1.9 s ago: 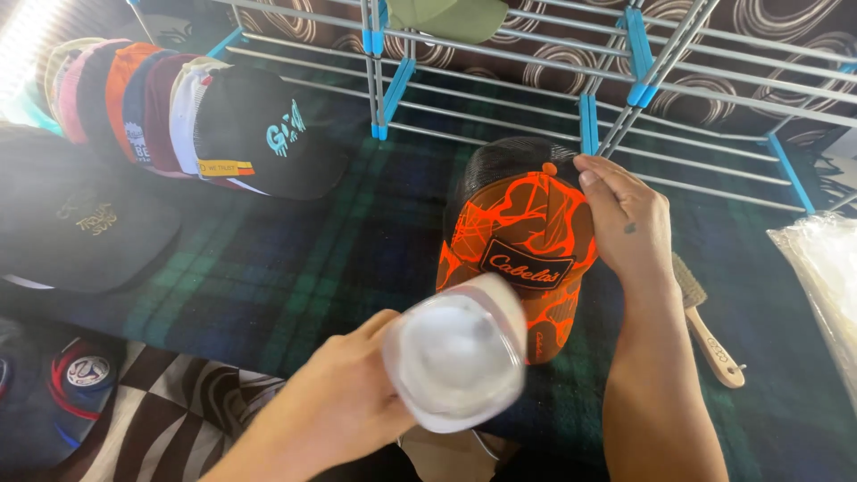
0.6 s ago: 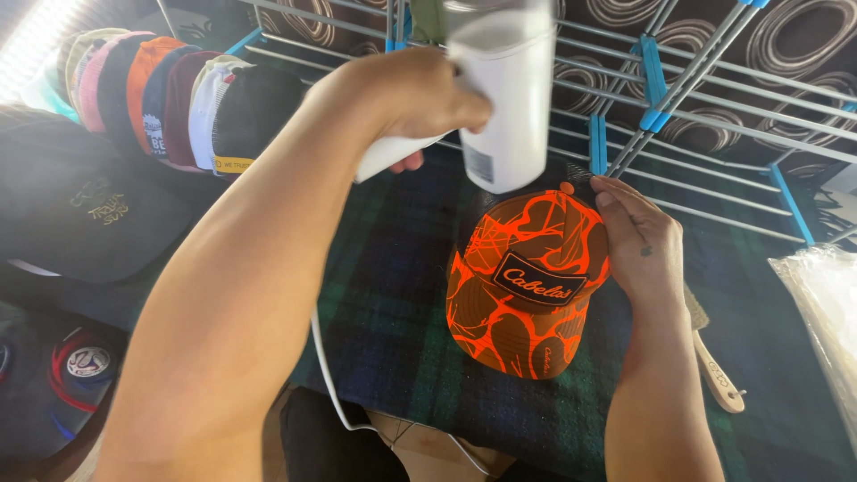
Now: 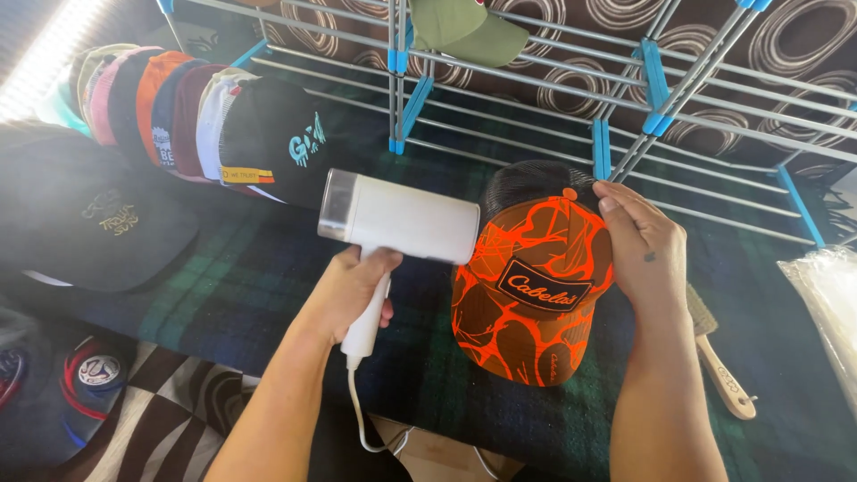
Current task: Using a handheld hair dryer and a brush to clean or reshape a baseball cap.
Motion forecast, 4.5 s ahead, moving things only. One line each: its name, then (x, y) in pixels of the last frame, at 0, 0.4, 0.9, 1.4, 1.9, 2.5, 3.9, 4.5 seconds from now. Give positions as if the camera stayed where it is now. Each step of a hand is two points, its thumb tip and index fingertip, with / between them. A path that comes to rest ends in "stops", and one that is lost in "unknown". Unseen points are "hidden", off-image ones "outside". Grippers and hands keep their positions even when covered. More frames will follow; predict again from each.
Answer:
white handheld hair dryer: (399, 221) (393, 159) (603, 84) (463, 126) (377, 204) (566, 377) (521, 331) (690, 436)
left hand: (401, 253)/(390, 270) (395, 214)/(376, 223) (565, 107)/(529, 96) (450, 140)/(421, 142) (376, 261)/(381, 235) (502, 391)/(499, 351) (466, 384)/(455, 339) (593, 437)/(582, 400)

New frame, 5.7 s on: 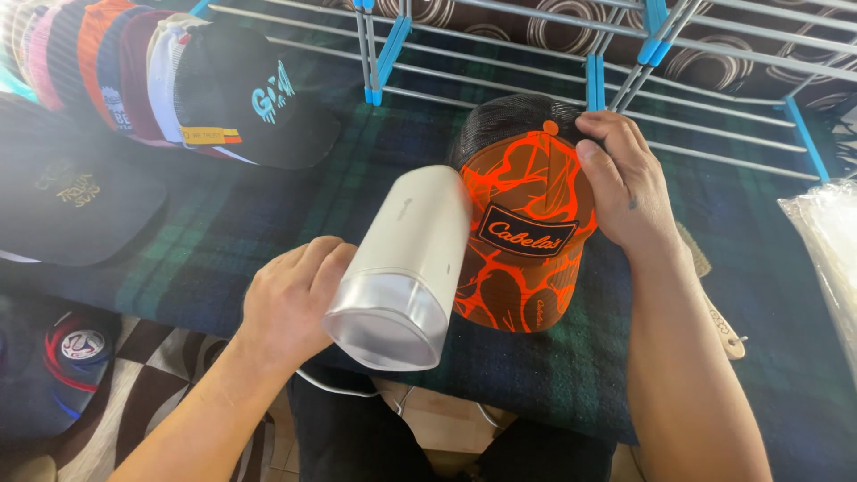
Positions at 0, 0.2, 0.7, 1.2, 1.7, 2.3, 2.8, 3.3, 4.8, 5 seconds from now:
white handheld hair dryer: (404, 265) (467, 332) (406, 271) (504, 321) (391, 253) (432, 285) (325, 314) (687, 382) (650, 349) (544, 356)
left hand: (356, 280)/(358, 258) (405, 324)/(410, 294) (358, 277)/(358, 257) (451, 320)/(436, 301) (334, 272)/(336, 262) (368, 269)/(381, 260) (346, 321)/(360, 304) (637, 480)/(601, 369) (459, 289)/(466, 279) (461, 295)/(461, 287)
right hand: (587, 147)/(579, 124) (587, 146)/(578, 123) (587, 150)/(577, 127) (588, 150)/(577, 125) (589, 146)/(578, 123) (590, 148)/(579, 123) (661, 216)/(648, 213) unknown

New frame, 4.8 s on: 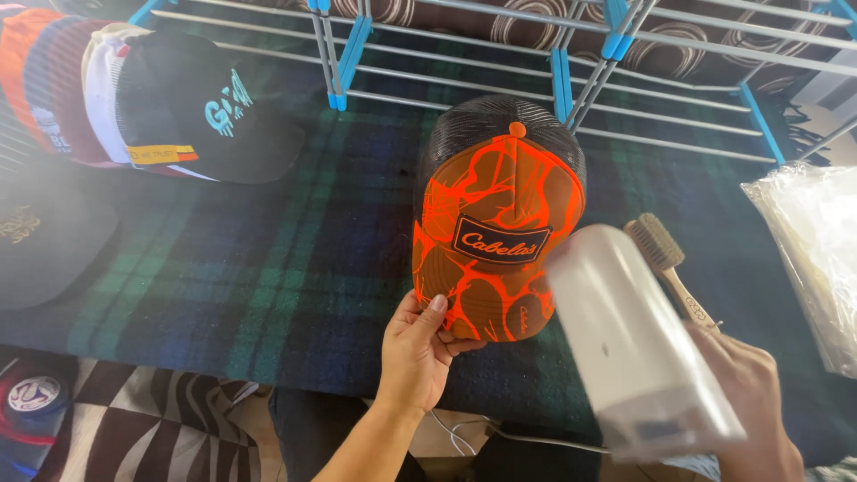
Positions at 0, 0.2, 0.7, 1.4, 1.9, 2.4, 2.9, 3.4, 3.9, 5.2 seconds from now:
white handheld hair dryer: (632, 341) (531, 363) (594, 337) (565, 344) (689, 209) (652, 315) (650, 285) (691, 272) (669, 91) (647, 149)
right hand: (658, 372)/(662, 337) (590, 362)/(576, 344) (642, 330)/(624, 318) (615, 333)/(598, 324) (644, 272)/(658, 253) (664, 340)/(671, 315) (672, 353)/(681, 337) (660, 318)/(681, 280) (674, 125)/(668, 139) (649, 168)/(645, 191)

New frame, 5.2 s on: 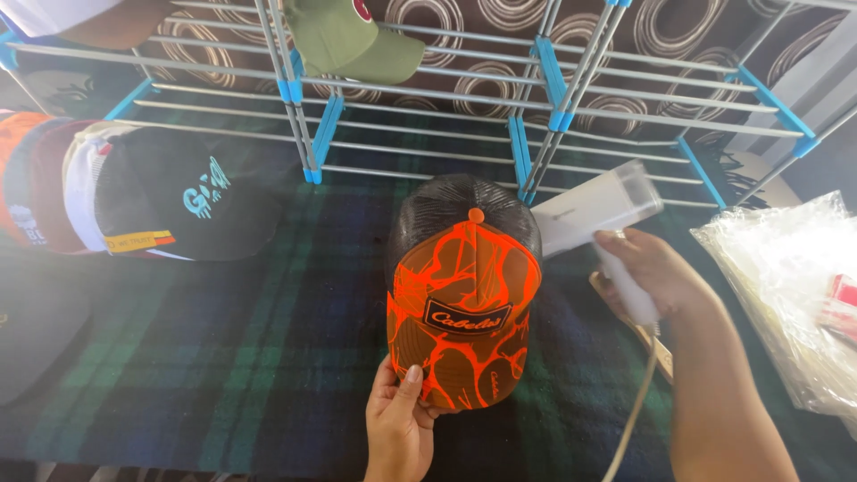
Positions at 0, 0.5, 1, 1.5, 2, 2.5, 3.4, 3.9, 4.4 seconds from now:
white handheld hair dryer: (596, 214) (577, 126) (539, 121) (589, 190) (580, 145) (571, 190) (381, 183) (405, 92) (473, 89)
left hand: (414, 368)/(420, 346) (403, 357)/(365, 327) (407, 200)/(420, 185) (390, 197)/(431, 201) (387, 201)/(430, 203) (387, 202)/(430, 201) (451, 275)/(421, 205) (387, 144)/(391, 144) (444, 95)/(430, 107)
right hand: (600, 231)/(599, 251) (606, 154)/(603, 167) (565, 127)/(564, 147) (604, 199)/(602, 217) (611, 178)/(629, 211) (590, 203)/(580, 224) (397, 351)/(433, 263) (513, 287)/(526, 252) (516, 285)/(535, 242)

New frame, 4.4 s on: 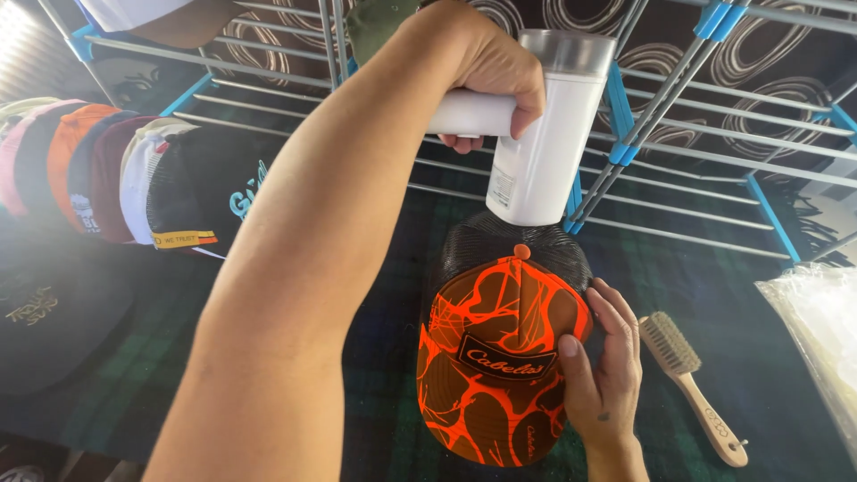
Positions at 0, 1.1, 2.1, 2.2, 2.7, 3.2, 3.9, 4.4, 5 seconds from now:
white handheld hair dryer: (546, 127) (411, 130) (346, 310) (337, 305) (330, 270) (348, 233) (337, 246) (340, 253) (340, 253)
wooden brush: (688, 386) (688, 386) (688, 386) (688, 386) (688, 386) (691, 379) (700, 338) (677, 359) (586, 329)
left hand: (515, 132)/(495, 140) (375, 168)/(378, 165) (343, 349)/(353, 364) (337, 348)/(343, 358) (334, 318)/(331, 317) (345, 249)/(347, 245) (341, 267)/(316, 284) (428, 407)/(399, 366) (436, 416)/(432, 386)
right hand: (568, 340)/(593, 294) (574, 343)/(595, 290) (573, 340)/(597, 288) (574, 340)/(597, 288) (576, 341)/(600, 292) (678, 390)/(701, 369) (698, 378)/(729, 369) (689, 412)/(707, 369) (641, 379)/(634, 354)

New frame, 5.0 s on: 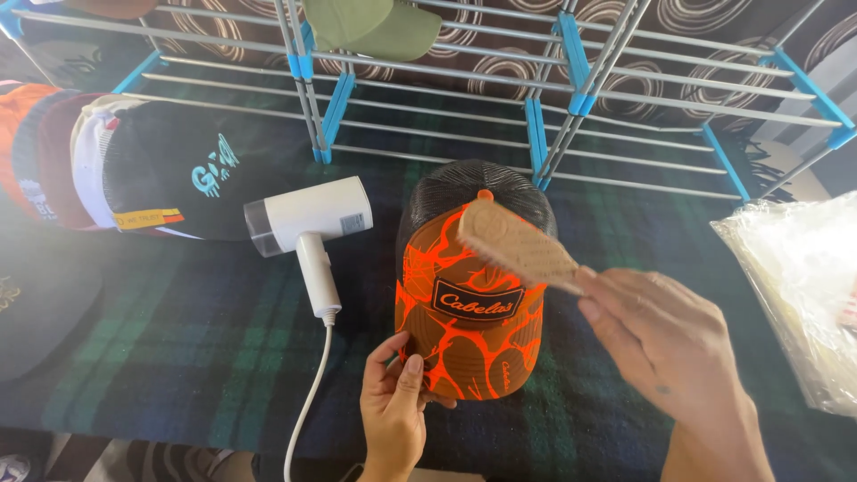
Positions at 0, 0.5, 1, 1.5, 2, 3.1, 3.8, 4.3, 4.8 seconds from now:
wooden brush: (542, 258) (548, 219) (572, 165) (543, 162) (511, 158) (535, 170) (584, 169) (582, 201) (579, 235)
right hand: (593, 298)/(586, 276) (606, 246)/(598, 226) (602, 189)/(593, 181) (569, 225)/(542, 219) (561, 162)/(546, 153) (564, 179)/(557, 180) (611, 202)/(596, 192) (581, 229)/(555, 222) (607, 288)/(602, 255)

